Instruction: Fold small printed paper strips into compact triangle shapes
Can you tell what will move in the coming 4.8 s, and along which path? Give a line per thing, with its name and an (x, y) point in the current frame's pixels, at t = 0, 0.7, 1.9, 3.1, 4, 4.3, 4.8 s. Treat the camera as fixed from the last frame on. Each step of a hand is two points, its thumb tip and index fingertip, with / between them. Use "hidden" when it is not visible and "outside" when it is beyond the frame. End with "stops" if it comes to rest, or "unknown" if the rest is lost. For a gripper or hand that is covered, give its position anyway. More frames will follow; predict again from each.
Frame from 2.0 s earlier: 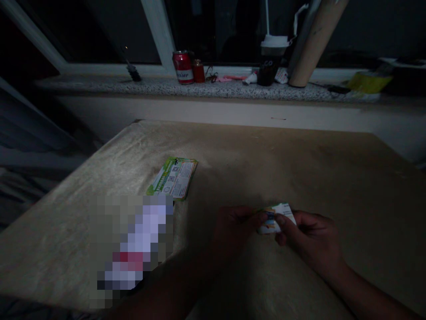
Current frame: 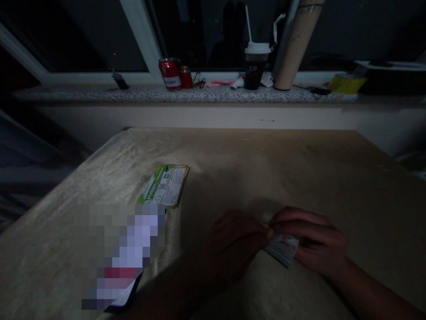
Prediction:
small folded printed paper: (282, 248) (279, 244) (259, 221) (260, 221) (267, 231) (259, 218) (259, 222)
left hand: (262, 244)/(276, 243) (258, 243)/(267, 241) (258, 217)/(257, 224) (256, 216)/(255, 224) (263, 231)/(267, 229) (261, 224)/(261, 227) (265, 225)/(263, 225)
right hand: (277, 240)/(272, 235) (284, 245)/(275, 240) (269, 217)/(274, 240) (264, 222)/(269, 245) (272, 225)/(277, 237) (273, 217)/(276, 239) (265, 226)/(267, 234)

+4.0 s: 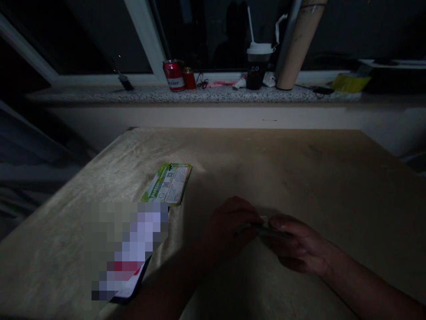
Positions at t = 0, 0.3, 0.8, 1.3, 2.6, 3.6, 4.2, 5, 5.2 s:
small folded printed paper: (268, 229) (260, 216) (260, 220) (261, 220) (252, 212) (251, 211) (259, 204) stops
right hand: (273, 224)/(278, 236) (274, 215)/(277, 237) (266, 224)/(268, 232) (268, 214)/(269, 215) (261, 225)/(265, 239) (264, 228)/(276, 243) (269, 217)/(273, 233) (268, 213)/(269, 223) (266, 214)/(272, 227)

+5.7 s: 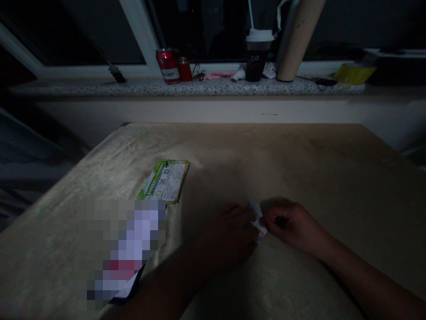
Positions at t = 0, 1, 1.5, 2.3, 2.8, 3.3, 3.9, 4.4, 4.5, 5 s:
small folded printed paper: (258, 220) (256, 219) (256, 216) (256, 218) (255, 219) (254, 217) (254, 215) (254, 209) (255, 206) (257, 206)
left hand: (257, 242)/(260, 236) (250, 221)/(249, 222) (248, 220)/(246, 224) (249, 219)/(247, 223) (249, 220)/(247, 225) (246, 220)/(244, 224) (247, 220)/(244, 224) (247, 211)/(247, 218) stops
right hand: (263, 220)/(272, 233) (263, 227)/(277, 233) (263, 226)/(273, 233) (266, 227)/(277, 237) (265, 228)/(273, 236) (265, 227)/(274, 233) (260, 223)/(270, 232) (261, 218)/(269, 229) (262, 217)/(266, 227) (264, 217)/(263, 225)

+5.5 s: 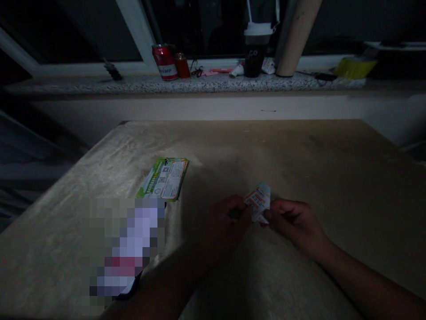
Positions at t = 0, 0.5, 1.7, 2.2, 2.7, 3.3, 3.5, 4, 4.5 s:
small folded printed paper: (259, 204) (260, 203) (262, 203) (268, 209) (269, 210) (265, 210) (264, 210) (267, 206) (264, 203)
left hand: (251, 209)/(245, 219) (252, 210)/(244, 221) (252, 212)/(246, 222) (259, 217)/(251, 227) (259, 219)/(251, 226) (265, 225)/(245, 198) (263, 223)/(245, 199) (260, 219)/(244, 198) (272, 226)/(263, 213)
right hand: (264, 214)/(265, 225) (266, 213)/(268, 227) (265, 221)/(274, 236) (263, 222)/(268, 233) (263, 221)/(267, 233) (264, 217)/(267, 229) (263, 218)/(268, 230) (265, 213)/(271, 228) (264, 209)/(265, 225)

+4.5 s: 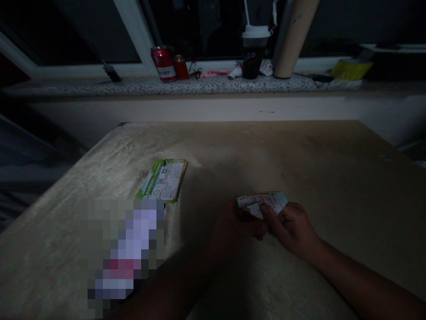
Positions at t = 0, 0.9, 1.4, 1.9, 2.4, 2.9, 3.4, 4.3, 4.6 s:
left hand: (271, 226)/(262, 213) (268, 223)/(253, 210) (265, 217)/(249, 209) (261, 214)/(250, 215) (262, 217)/(249, 215) (259, 216)/(249, 206) (251, 210)/(238, 197) (251, 206)/(247, 211) (252, 208)/(249, 207)
right hand: (263, 210)/(264, 225) (261, 202)/(258, 217) (262, 203)/(253, 209) (259, 211)/(255, 214) (259, 212)/(254, 210) (258, 213)/(254, 216) (258, 214)/(251, 215) (260, 213)/(255, 212) (260, 212)/(258, 215)

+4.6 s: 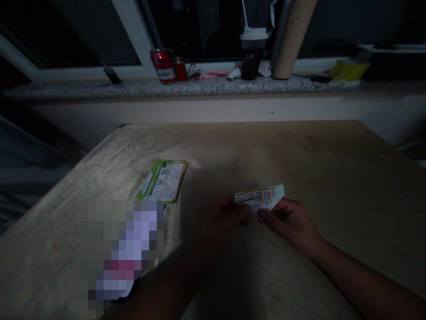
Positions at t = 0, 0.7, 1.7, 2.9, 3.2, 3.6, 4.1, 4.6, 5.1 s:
small folded printed paper: (260, 199) (254, 207) (257, 219) (253, 219) (246, 211) (250, 218) (253, 221) stops
left hand: (252, 208)/(249, 207) (257, 212)/(254, 211) (255, 215)/(250, 207) (243, 213)/(250, 214) (236, 196)/(239, 199) (245, 201)/(245, 197) (251, 208)/(248, 196) (255, 213)/(253, 200) (255, 214)/(254, 201)
right hand: (260, 212)/(258, 215) (263, 209)/(263, 217) (265, 207)/(266, 218) (265, 214)/(271, 224) (268, 207)/(266, 209) (262, 211)/(262, 215) (263, 212)/(257, 211) (260, 218)/(262, 228) (259, 218)/(263, 227)

